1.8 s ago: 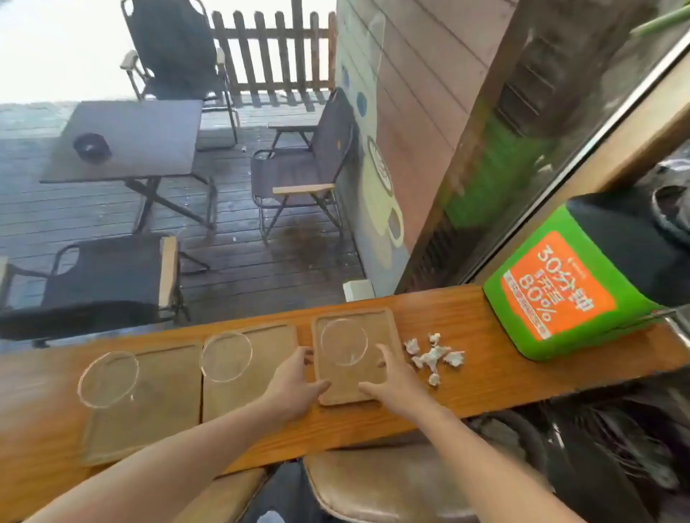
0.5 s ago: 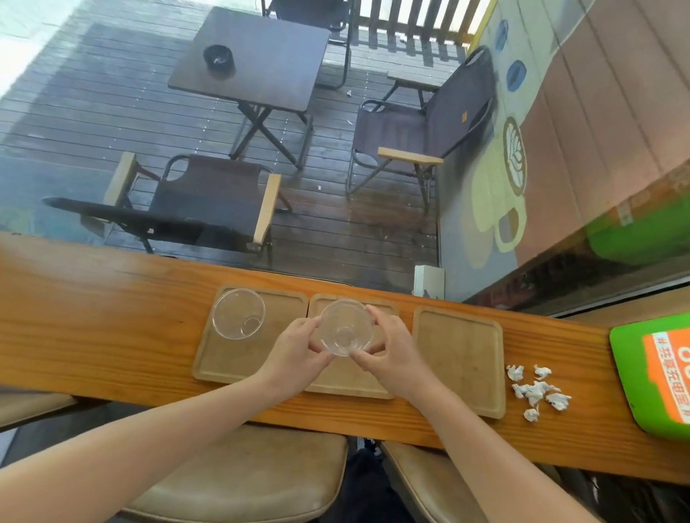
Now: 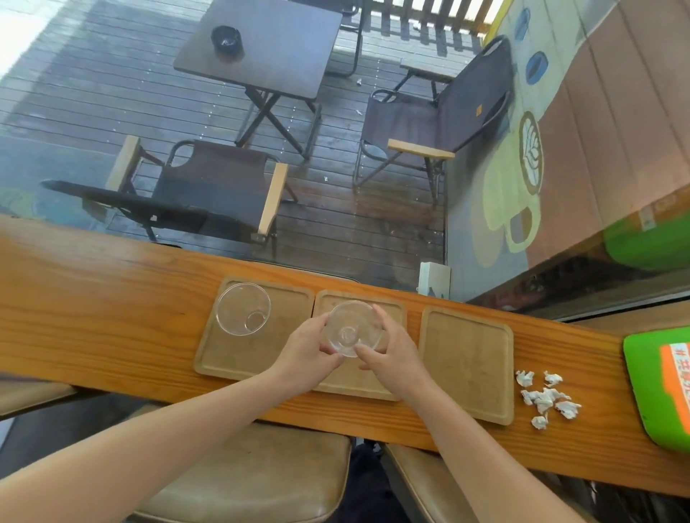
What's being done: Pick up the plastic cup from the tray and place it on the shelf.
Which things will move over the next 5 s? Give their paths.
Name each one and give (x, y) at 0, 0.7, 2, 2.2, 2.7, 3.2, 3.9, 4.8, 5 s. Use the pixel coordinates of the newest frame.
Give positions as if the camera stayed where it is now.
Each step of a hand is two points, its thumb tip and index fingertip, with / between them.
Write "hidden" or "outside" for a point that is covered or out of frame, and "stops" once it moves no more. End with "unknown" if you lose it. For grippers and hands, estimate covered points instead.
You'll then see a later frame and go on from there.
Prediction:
clear plastic cup: (353, 328) (233, 295) (440, 361) outside outside outside outside outside outside
clear plastic cup: (350, 332) (234, 300) (435, 372) outside outside outside outside outside outside
clear plastic cup: (244, 310) (244, 310) (431, 387) outside outside outside outside outside outside
left hand: (347, 352)/(345, 310) (229, 324)/(215, 278) (419, 389)/(431, 323) outside outside outside outside outside outside
right hand: (352, 344)/(371, 299) (238, 312)/(254, 263) (456, 415)/(468, 354) outside unknown

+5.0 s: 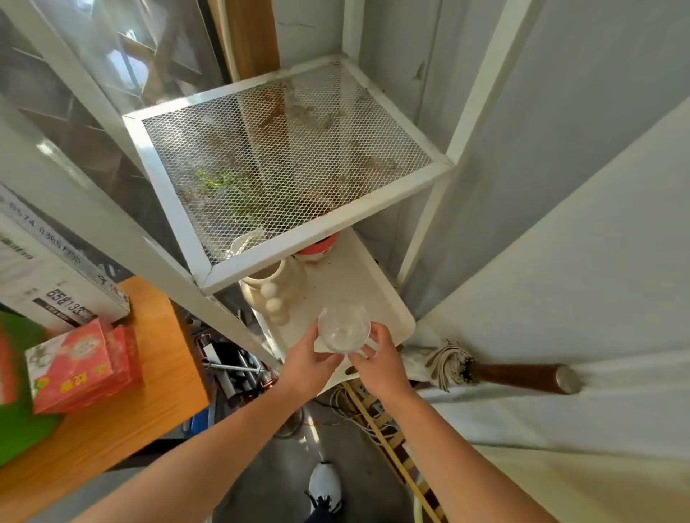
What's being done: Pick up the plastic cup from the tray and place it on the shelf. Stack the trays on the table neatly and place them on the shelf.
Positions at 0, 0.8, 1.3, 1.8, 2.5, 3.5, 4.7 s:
left hand: (345, 353)/(328, 315) (318, 379)/(311, 371) outside unknown
right hand: (350, 351)/(362, 321) (368, 364)/(367, 366) outside unknown

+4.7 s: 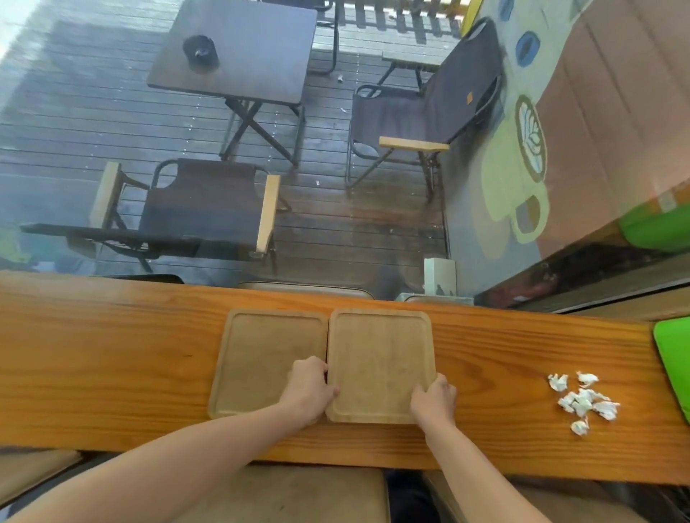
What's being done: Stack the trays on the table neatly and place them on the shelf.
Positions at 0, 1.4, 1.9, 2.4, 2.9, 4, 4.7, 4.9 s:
square wooden tray: (381, 366) (410, 371) (329, 362) (275, 369) (272, 369) (272, 386) (314, 380) (357, 378)
square wooden tray: hidden (392, 423) (364, 302) (305, 307) (301, 306) hidden hidden hidden
square wooden tray: (267, 363) (267, 363) (267, 363) hidden hidden (286, 458) hidden hidden
left hand: (339, 389)/(338, 381) (367, 364)/(360, 363) (273, 385)/(274, 355) (218, 388)/(225, 374) (232, 361)/(227, 361) (222, 327)/(222, 324) (278, 326)/(280, 331) (324, 325)/(318, 335)
right hand: (421, 385)/(438, 374) (449, 383)/(462, 389) (370, 381)/(368, 365) (320, 382)/(312, 372) (308, 367)/(306, 360) (294, 350)/(303, 359) (349, 343)/(355, 369) (402, 348)/(397, 373)

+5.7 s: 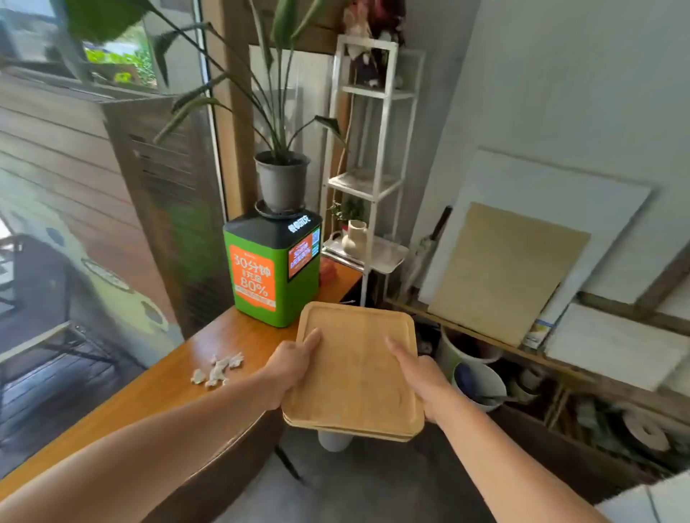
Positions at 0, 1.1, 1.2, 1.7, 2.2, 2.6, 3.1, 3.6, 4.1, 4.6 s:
square wooden tray: (355, 369) (438, 248) (441, 242) (435, 202) (412, 171) (392, 170) (375, 172) (374, 174) (373, 173) (392, 158)
square wooden tray: (354, 434) (429, 281) (433, 274) (437, 230) (418, 195) (401, 190) hidden hidden hidden hidden
square wooden tray: (354, 438) (430, 279) (435, 272) (439, 227) (420, 192) (403, 188) hidden hidden hidden hidden
left hand: (319, 324)/(318, 357) (422, 229)/(410, 247) (426, 224)/(414, 240) (415, 191)/(406, 206) (388, 168)/(379, 183) (370, 167)/(365, 182) (359, 172)/(353, 183) (356, 177)/(358, 183) (356, 174)/(351, 183) (399, 174)/(396, 180)
right hand: (386, 335)/(387, 362) (457, 240)/(456, 262) (457, 235)/(456, 255) (439, 194)/(437, 210) (410, 160)/(413, 172) (387, 160)/(388, 173) (371, 166)/(371, 175) (369, 170)/(368, 176) (370, 168)/(371, 174) (398, 174)/(402, 179)

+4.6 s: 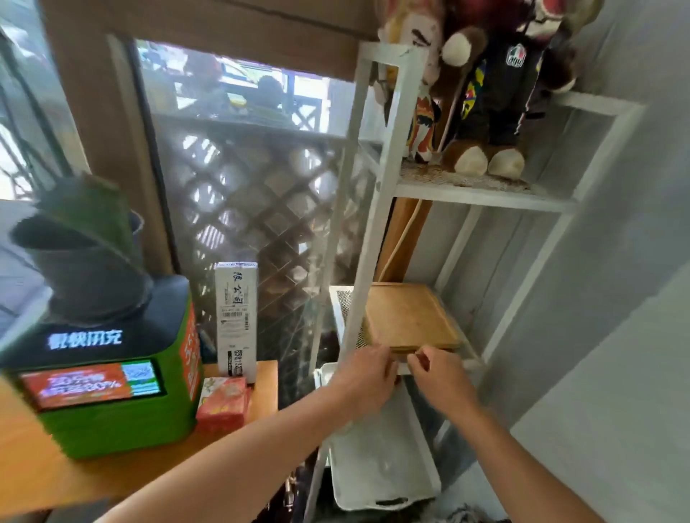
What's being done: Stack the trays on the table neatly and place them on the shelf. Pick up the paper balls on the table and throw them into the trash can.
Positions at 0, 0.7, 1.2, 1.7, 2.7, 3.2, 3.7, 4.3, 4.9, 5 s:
left hand: (394, 358)/(389, 364) outside outside outside outside outside outside outside outside outside
right hand: (410, 354)/(415, 371) outside outside outside outside outside outside outside outside outside

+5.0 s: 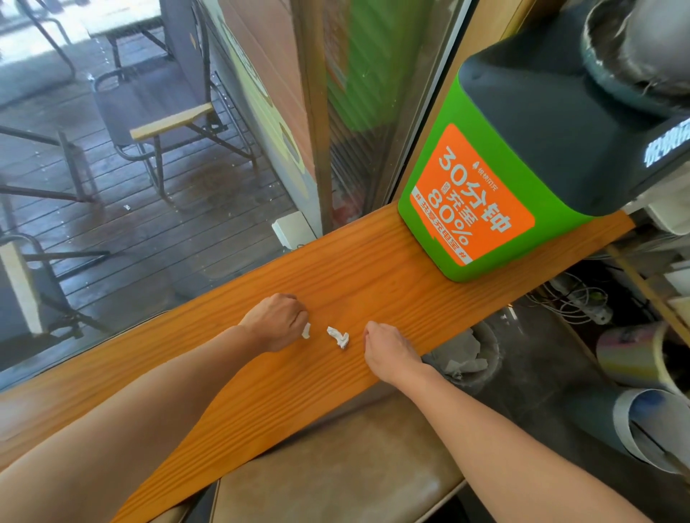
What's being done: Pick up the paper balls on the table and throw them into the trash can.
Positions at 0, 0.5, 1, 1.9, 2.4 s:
crumpled paper ball: (306, 331) (278, 359) hidden hidden hidden
crumpled paper ball: (334, 333) (333, 332) (374, 331) (660, 416) (507, 366)
left hand: (305, 307)/(295, 330) (278, 336)/(270, 343) (298, 332)/(305, 339) (594, 412)/(605, 417) (479, 364)/(475, 363)
right hand: (372, 335)/(367, 340) (339, 330)/(348, 331) (376, 336)/(378, 338) (679, 422)/(663, 420) (516, 367)/(507, 366)

